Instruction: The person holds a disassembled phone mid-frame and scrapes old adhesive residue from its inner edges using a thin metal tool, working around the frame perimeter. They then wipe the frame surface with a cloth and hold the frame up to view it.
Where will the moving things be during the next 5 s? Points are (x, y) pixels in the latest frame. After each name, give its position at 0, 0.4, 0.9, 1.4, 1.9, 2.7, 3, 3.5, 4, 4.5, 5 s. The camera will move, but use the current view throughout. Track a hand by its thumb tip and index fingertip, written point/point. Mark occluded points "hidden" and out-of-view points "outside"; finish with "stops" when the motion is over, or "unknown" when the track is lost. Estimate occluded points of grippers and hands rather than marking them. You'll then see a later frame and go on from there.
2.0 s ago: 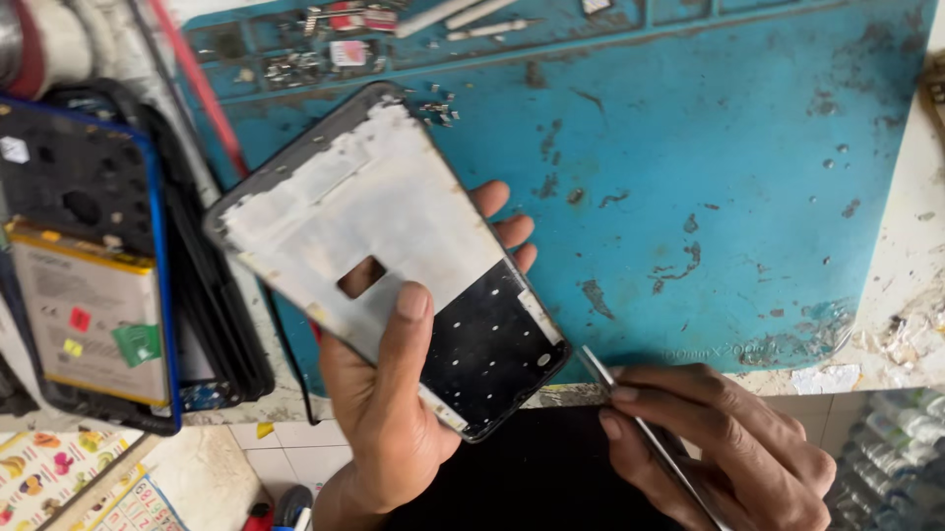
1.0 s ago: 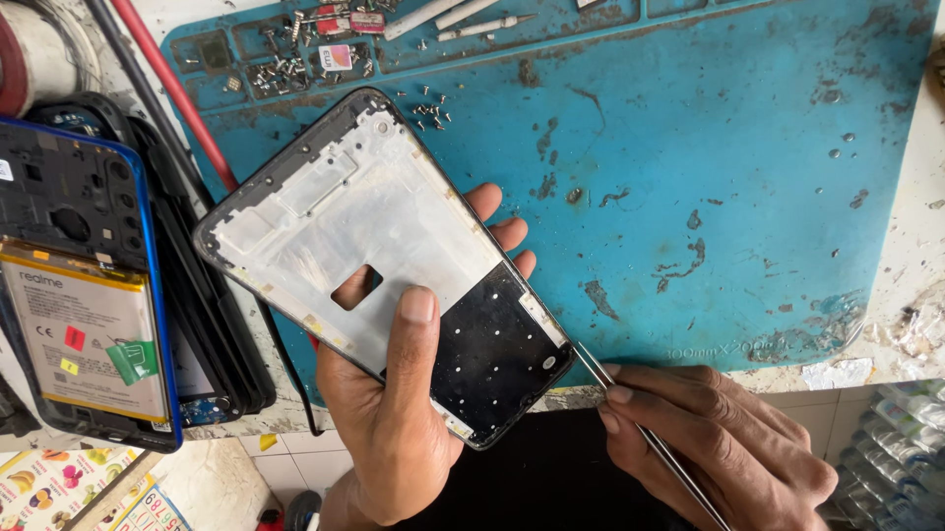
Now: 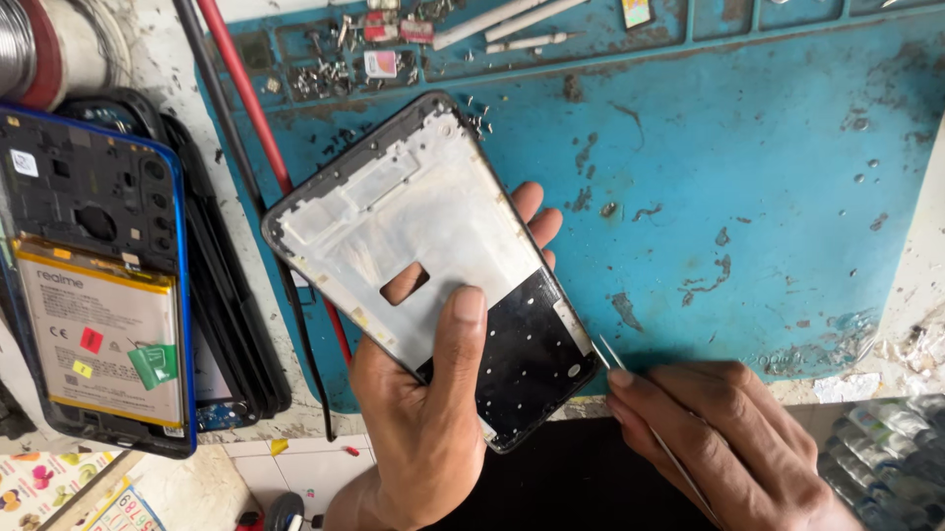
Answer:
silver and black phone mid-frame: (437, 271) (445, 273) (456, 270) (469, 256) (481, 253) (474, 288) (504, 276) (576, 381) (453, 261) stops
long metal tweezers: (660, 442) (665, 441) (653, 396) (635, 390) (643, 380) (755, 374) (714, 308) outside (715, 417) (694, 429) (685, 423)
left hand: (464, 288)/(448, 193) (476, 287)/(480, 196) (485, 280)/(505, 201) (493, 280)/(496, 226) (505, 287)/(499, 233) (480, 299)/(517, 219) (513, 281)/(517, 248) (601, 389)/(635, 307) (489, 268)/(491, 186) (484, 270)/(490, 191) (495, 266)/(499, 184)
right hand: (605, 398)/(608, 347) (611, 356)/(622, 337) (589, 309)/(597, 283) (550, 287)/(550, 269) (568, 288)/(576, 265) (667, 306)/(657, 290) (590, 304)/(648, 241) (914, 309)/outside (658, 371)/(686, 339) (640, 392)/(665, 384) (632, 372)/(655, 355)

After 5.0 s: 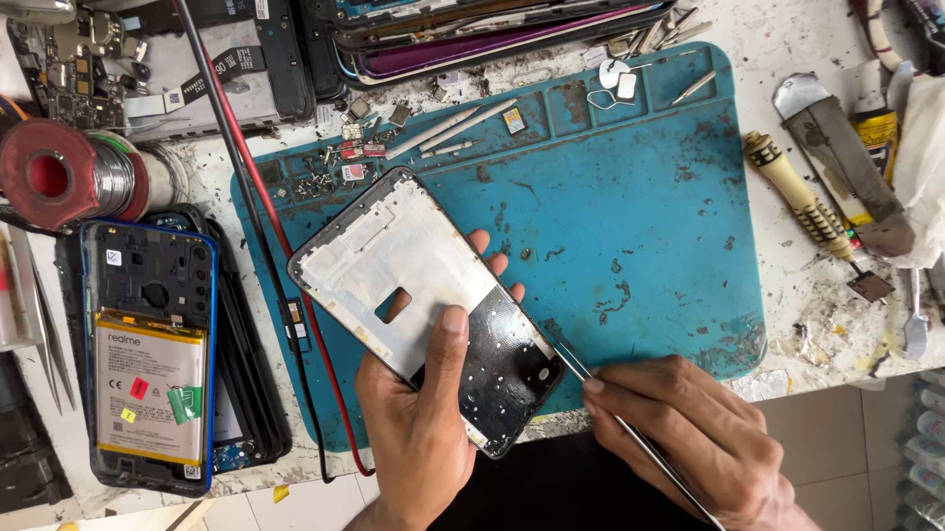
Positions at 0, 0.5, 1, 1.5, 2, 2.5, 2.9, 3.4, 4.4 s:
silver and black phone mid-frame: (428, 311) (439, 303) (447, 302) (460, 289) (454, 301) (457, 287) (446, 304) (438, 306) (444, 270)
long metal tweezers: (636, 434) (615, 407) (604, 393) (556, 318) (615, 384) (569, 322) (656, 431) (664, 438) (652, 442)
left hand: (455, 307)/(459, 248) (461, 297)/(461, 232) (467, 295)/(475, 236) (476, 292)/(480, 257) (478, 306)/(479, 245) (482, 298)/(469, 260) (486, 320)/(479, 258) (474, 319)/(461, 256) (472, 290)/(484, 242)
right hand: (589, 396)/(600, 375) (574, 365)/(577, 342) (549, 344)/(541, 308) (505, 284)/(491, 242) (568, 346)/(562, 315) (490, 265)/(487, 237) (588, 375)/(593, 360) (599, 386)/(608, 373) (593, 371)/(595, 360)

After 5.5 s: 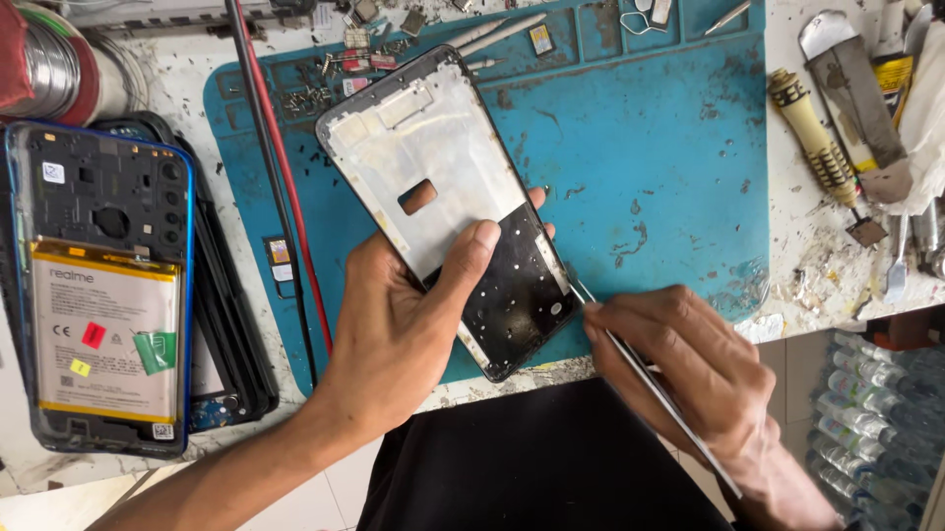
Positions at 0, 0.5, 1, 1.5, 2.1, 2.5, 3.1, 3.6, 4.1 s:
silver and black phone mid-frame: (450, 214) (445, 213) (454, 217) (445, 215) (453, 215) (449, 211) (455, 209) (451, 205) (519, 258)
long metal tweezers: (653, 386) (641, 363) (659, 391) (642, 362) (672, 362) (670, 367) (673, 377) (638, 315) (791, 406)
left hand: (486, 230)/(497, 202) (484, 231)/(499, 204) (487, 236)/(484, 212) (484, 242)/(497, 228) (483, 239)/(489, 211) (485, 230)/(468, 198) (488, 242)/(485, 212) (491, 233)/(494, 214) (568, 309)/(583, 259)
right hand: (590, 319)/(598, 306) (583, 308)/(592, 290) (586, 316)/(594, 297) (587, 311)/(591, 296) (579, 283)/(580, 256) (590, 306)/(593, 295) (584, 305)/(588, 283) (575, 256)/(576, 236) (729, 371)/(730, 314)

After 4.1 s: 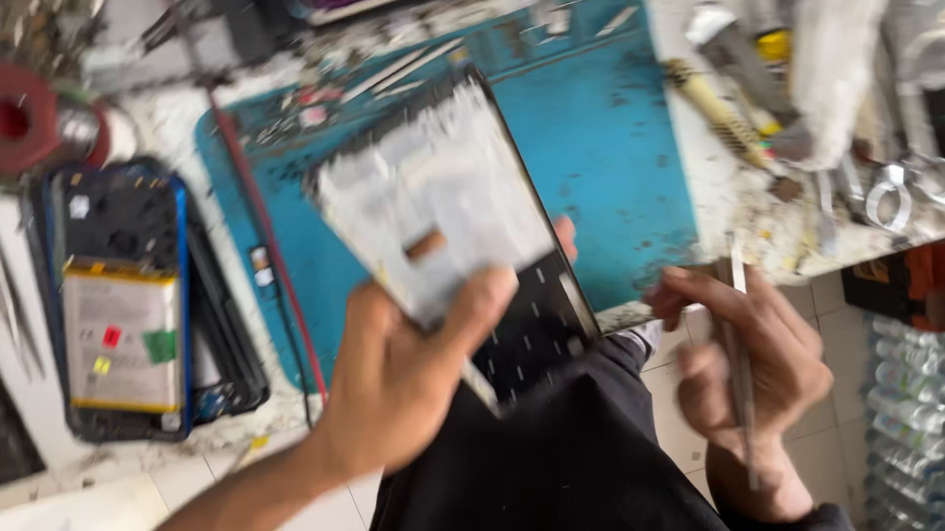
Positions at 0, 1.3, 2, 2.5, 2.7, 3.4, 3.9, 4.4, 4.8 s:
silver and black phone mid-frame: (461, 243) (533, 331) (508, 315) (477, 304) (469, 301) (461, 268) (455, 332) (469, 324) (475, 344)
long metal tweezers: (743, 361) (749, 355) (750, 435) (733, 422) (750, 431) (704, 401) (668, 388) (665, 395) (678, 399)
left hand: (503, 280)/(522, 240) (555, 357)/(576, 321) (541, 333)/(581, 292) (517, 328)/(554, 276) (516, 316)/(549, 264) (508, 315)/(537, 278) (538, 356)/(510, 265) (520, 399)/(503, 298) (417, 466)/(303, 333)
right hand: (679, 333)/(682, 284) (631, 409)/(690, 243) outside/(640, 510) (664, 485)/(633, 431) (624, 463)/(645, 442) (628, 393)/(653, 405) (582, 394)/(600, 366) (588, 351)/(587, 352) (605, 360)/(607, 368)

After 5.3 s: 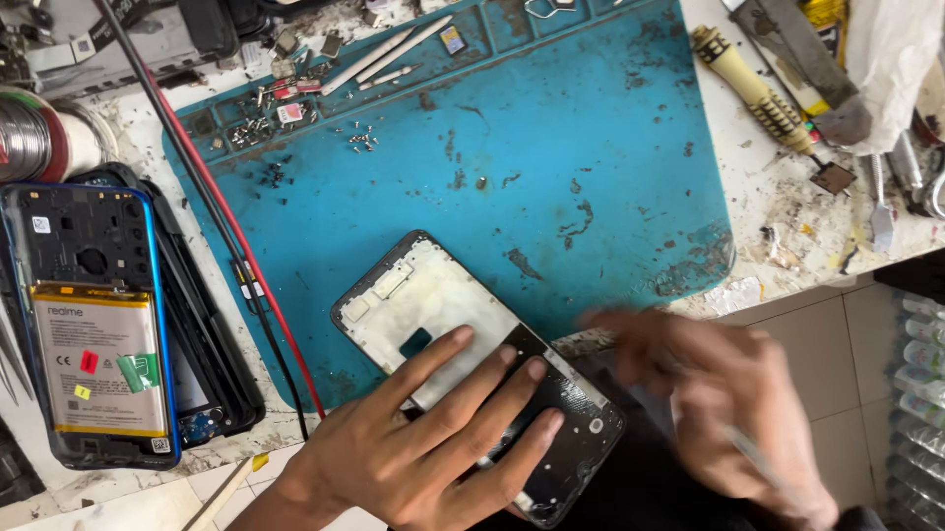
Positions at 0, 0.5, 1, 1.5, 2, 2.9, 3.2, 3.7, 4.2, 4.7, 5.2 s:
silver and black phone mid-frame: (475, 375) (456, 372) (461, 359) (458, 359) (457, 358) (472, 344) (479, 342) (488, 337) stops
long metal tweezers: (723, 423) (729, 396) (712, 427) (702, 436) (701, 432) (659, 364) (647, 342) (584, 279) (601, 281) (596, 317) (713, 398)
left hand: (515, 485)/(530, 417) (482, 456)/(514, 422) (531, 465)/(539, 391) (540, 487)/(538, 395) (522, 463)/(533, 377) (544, 454)/(520, 341) (545, 450)/(527, 339) (552, 456)/(530, 327) (549, 454)/(525, 328) (544, 447)/(528, 333) (558, 472)/(532, 338)
right hand: (614, 379)/(623, 372) (660, 335)/(683, 307) (633, 396)/(648, 375) (614, 406)/(618, 377) (609, 401)/(623, 400) (561, 325)/(557, 297) (543, 300)/(544, 274) (494, 252)/(488, 218) (508, 250)/(512, 219) (466, 264)/(467, 241) (584, 337)/(589, 324)

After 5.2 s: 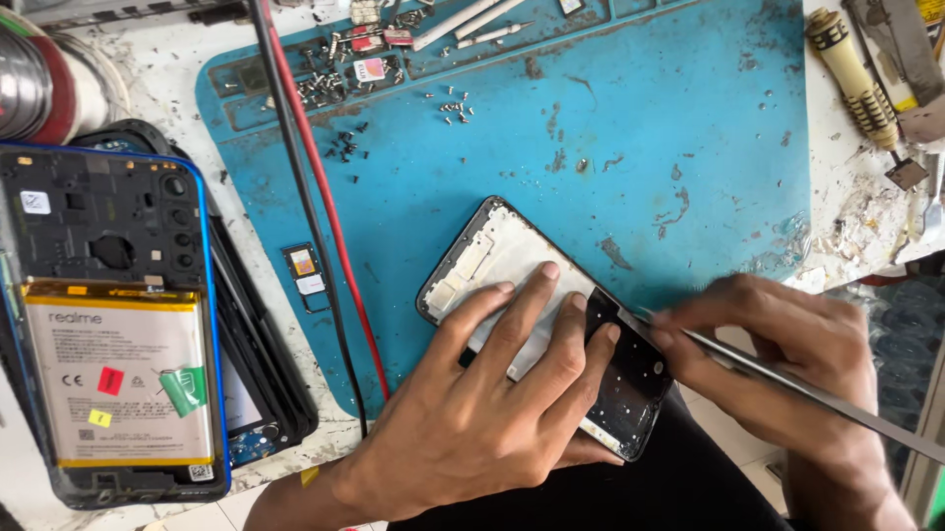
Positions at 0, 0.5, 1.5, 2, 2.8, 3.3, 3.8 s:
long metal tweezers: (790, 383) (676, 263) (768, 354) (687, 268) (663, 192) (696, 177) (685, 165)
right hand: (643, 324)/(654, 312) (564, 244)/(555, 225) (634, 323)/(637, 311) (535, 221)/(544, 205) (513, 213)/(523, 192) (538, 205)/(543, 194) (522, 203)/(526, 188)

